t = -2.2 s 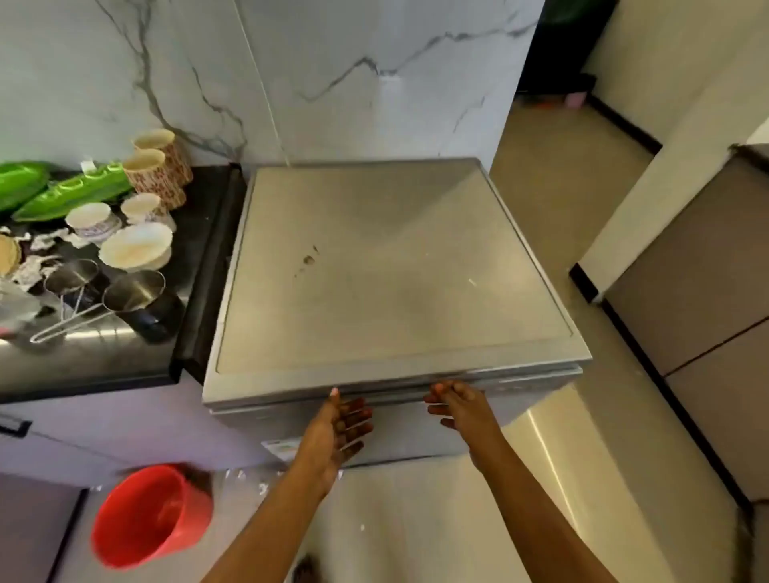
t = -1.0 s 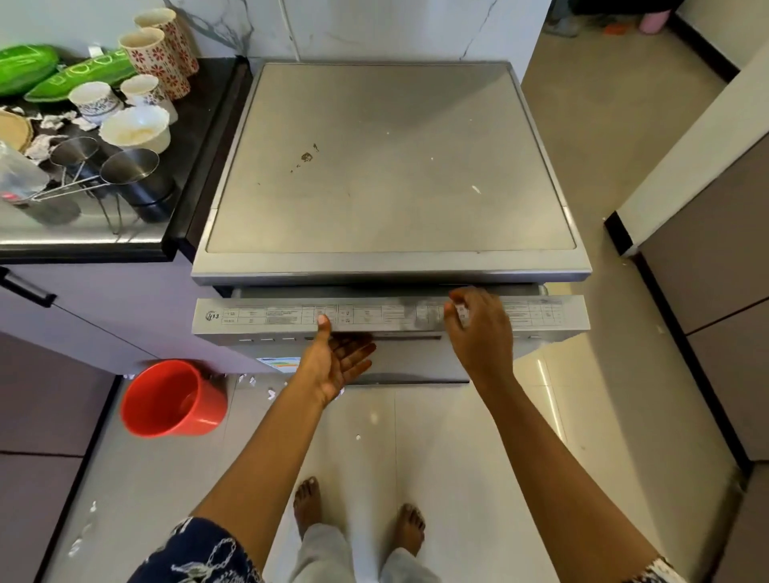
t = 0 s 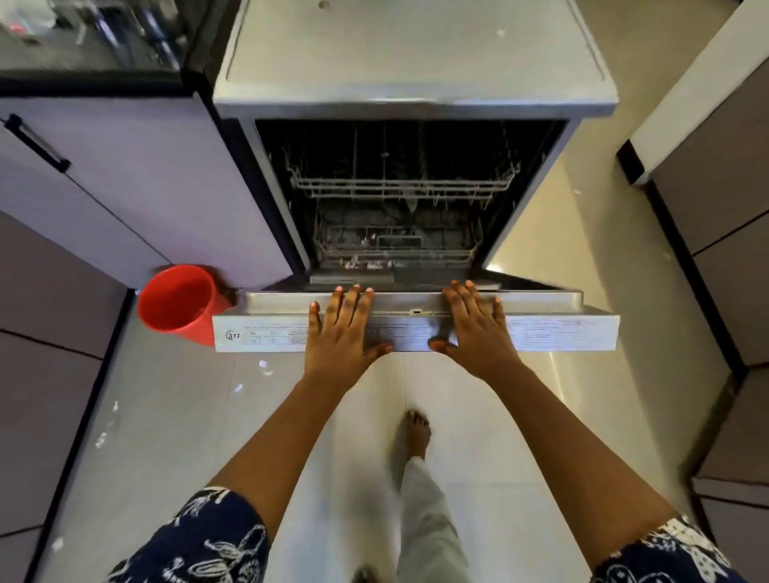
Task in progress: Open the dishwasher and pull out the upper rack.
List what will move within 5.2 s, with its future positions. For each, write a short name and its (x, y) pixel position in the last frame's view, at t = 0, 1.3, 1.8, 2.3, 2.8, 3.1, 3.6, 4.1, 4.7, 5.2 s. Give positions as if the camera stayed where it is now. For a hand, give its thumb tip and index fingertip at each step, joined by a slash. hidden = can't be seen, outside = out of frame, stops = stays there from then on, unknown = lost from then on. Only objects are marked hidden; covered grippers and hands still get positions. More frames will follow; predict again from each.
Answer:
dishwasher door: (415, 315) (398, 367) (395, 366) (400, 376) stops
upper wire dishwasher rack: (402, 162) (402, 162) (402, 162) (402, 162) (402, 162) (395, 158) (396, 179) (404, 202) (407, 228) (404, 213)
left hand: (389, 347)/(366, 294) (379, 519)/(372, 471) (379, 526)/(371, 477) (377, 430)/(373, 408) (384, 218)/(374, 186) (381, 195)/(370, 175) (377, 244)/(369, 232) (379, 290)/(379, 282) (379, 319)/(380, 316) (374, 296)/(366, 300)
right hand: (429, 338)/(449, 284) (413, 526)/(420, 469) (414, 513)/(416, 464) (420, 442)/(422, 413) (426, 219)/(432, 182) (425, 191)/(430, 176) (434, 233)/(436, 235) (446, 280)/(447, 283) (448, 319)/(453, 315) (437, 294)/(439, 294)

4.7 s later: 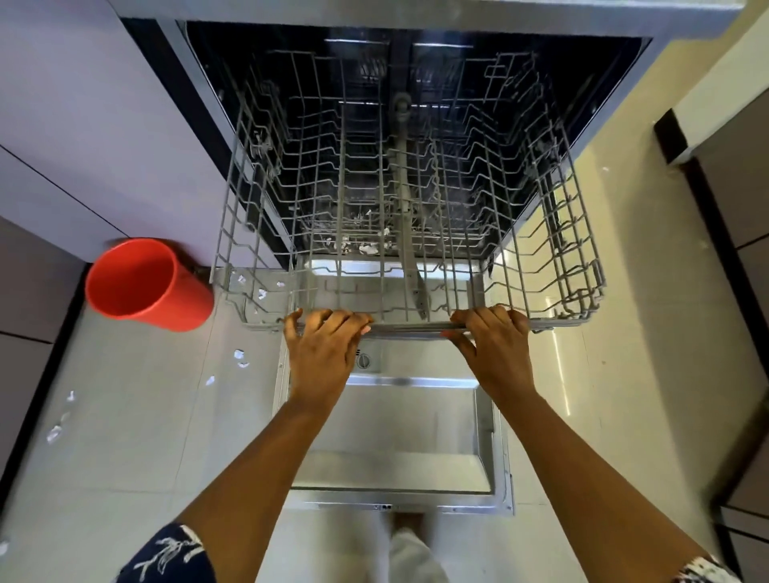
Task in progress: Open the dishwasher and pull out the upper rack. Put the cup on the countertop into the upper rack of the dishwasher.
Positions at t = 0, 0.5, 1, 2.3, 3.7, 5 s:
upper wire dishwasher rack: (406, 204) (404, 186) (402, 223) (397, 230) stops
larger steel cup with wire handle: hidden hidden hidden outside outside (486, 131)
smaller steel cup with wire handle: hidden hidden hidden outside outside (378, 168)
left hand: (360, 328)/(361, 321) (352, 296)/(344, 299) (348, 342)/(343, 342) outside (165, 17)/outside (398, 172)/(371, 167)
right hand: (452, 329)/(458, 323) (439, 296)/(442, 295) (438, 343)/(446, 339) outside (321, 15)/outside (456, 126)/(473, 123)

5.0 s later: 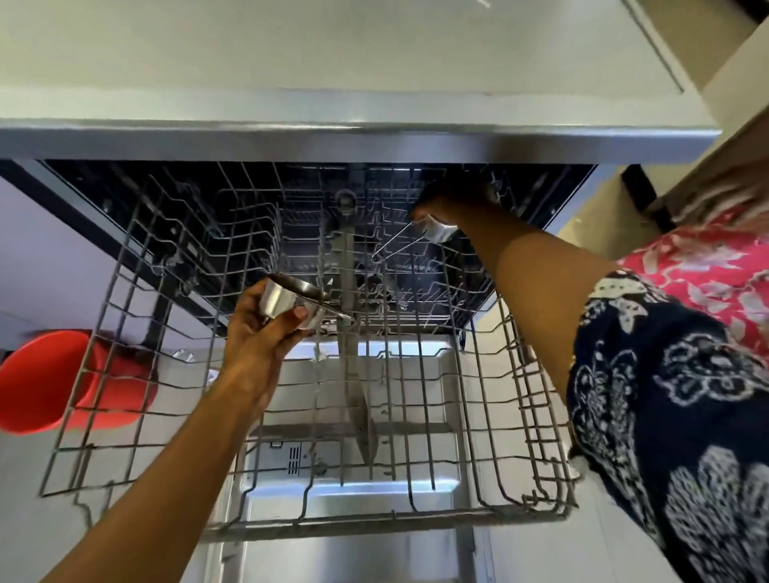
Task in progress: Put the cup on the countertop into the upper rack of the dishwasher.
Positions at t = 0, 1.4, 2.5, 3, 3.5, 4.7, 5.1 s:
larger steel cup with wire handle: (437, 222) (413, 219) stops
smaller steel cup with wire handle: (291, 302) (336, 309) (441, 265) (434, 276) hidden hidden hidden
left hand: (311, 314)/(291, 287) (352, 346)/(327, 292) (341, 355)/(308, 315) (335, 357)/(310, 315) (332, 362)/(305, 319) outside outside
right hand: (403, 217)/(424, 208) (412, 280)/(403, 269) (426, 271)/(433, 234) (415, 294)/(435, 246) (412, 298)/(434, 245) outside outside

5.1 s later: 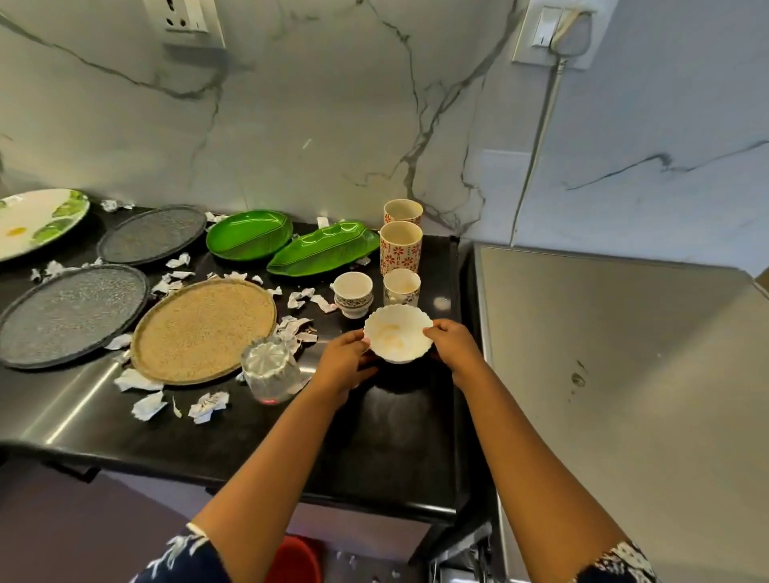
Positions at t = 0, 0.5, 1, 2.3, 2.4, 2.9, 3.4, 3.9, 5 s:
white scalloped bowl: (398, 333) (411, 324) (438, 307) outside outside outside outside outside outside
small white cup with dark patterned band: (352, 295) (352, 295) (355, 293) outside outside outside outside outside outside
left hand: (368, 345)/(373, 335) (352, 318)/(343, 302) (372, 305)/(342, 275) outside outside outside outside outside outside
right hand: (425, 329)/(422, 326) (440, 324)/(436, 317) (464, 311)/(457, 311) outside outside outside outside outside outside/(675, 579)

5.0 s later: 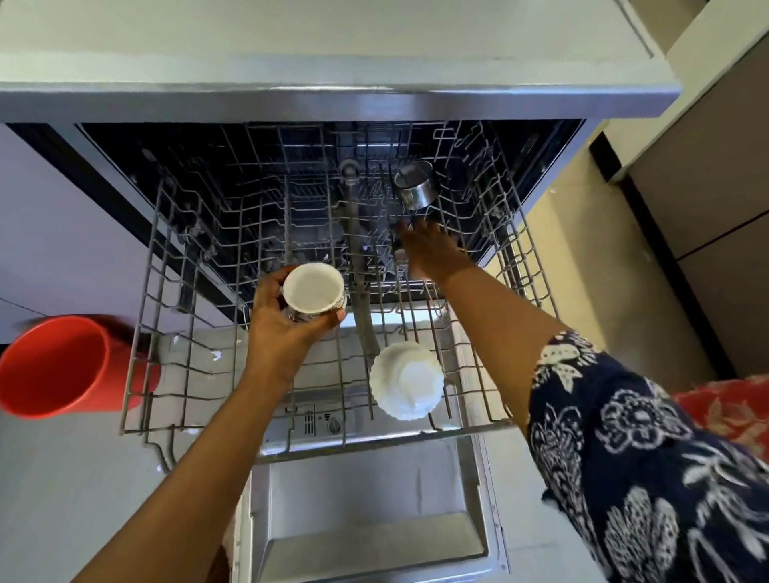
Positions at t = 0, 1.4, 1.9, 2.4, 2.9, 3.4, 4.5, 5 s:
smaller steel cup with wire handle: (408, 250) (446, 247) (436, 250) (442, 259) (440, 268) stops
small white cup with dark patterned band: (315, 292) (335, 305) (338, 301) (340, 303) (339, 299) (344, 290) (400, 286) (389, 292)
left hand: (343, 314)/(301, 271) (362, 328)/(321, 282) (362, 324)/(325, 280) (364, 326)/(327, 282) (365, 323)/(328, 280) (374, 317)/(333, 268) (328, 353)/(283, 308) (320, 358)/(280, 310)
right hand: (416, 269)/(394, 217) (460, 275)/(435, 220) (440, 287)/(435, 225) (448, 288)/(441, 234) (440, 299)/(438, 241) (455, 226)/(457, 213) (385, 279)/(406, 251) (380, 296)/(394, 259)

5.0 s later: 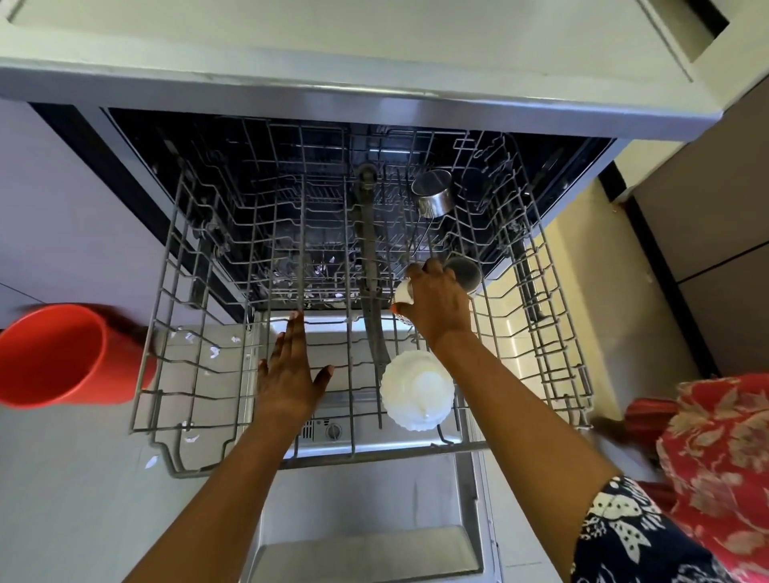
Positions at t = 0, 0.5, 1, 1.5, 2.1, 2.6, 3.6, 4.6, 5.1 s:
small white cup with dark patterned band: (406, 299) (401, 302) (394, 308) (400, 307) (370, 300) stops
tall mug with red flowers: hidden hidden hidden hidden outside outside outside hidden (305, 370)
left hand: (330, 363)/(292, 311) (327, 362)/(290, 310) (324, 363)/(288, 311) (324, 360)/(290, 309) outside outside outside outside (42, 364)/outside
right hand: (395, 303)/(411, 266) (398, 328)/(400, 274) (396, 334)/(395, 283) (411, 331)/(407, 278) (182, 132)/(209, 104) outside outside (263, 67)/(369, 61) (302, 389)/(344, 321)

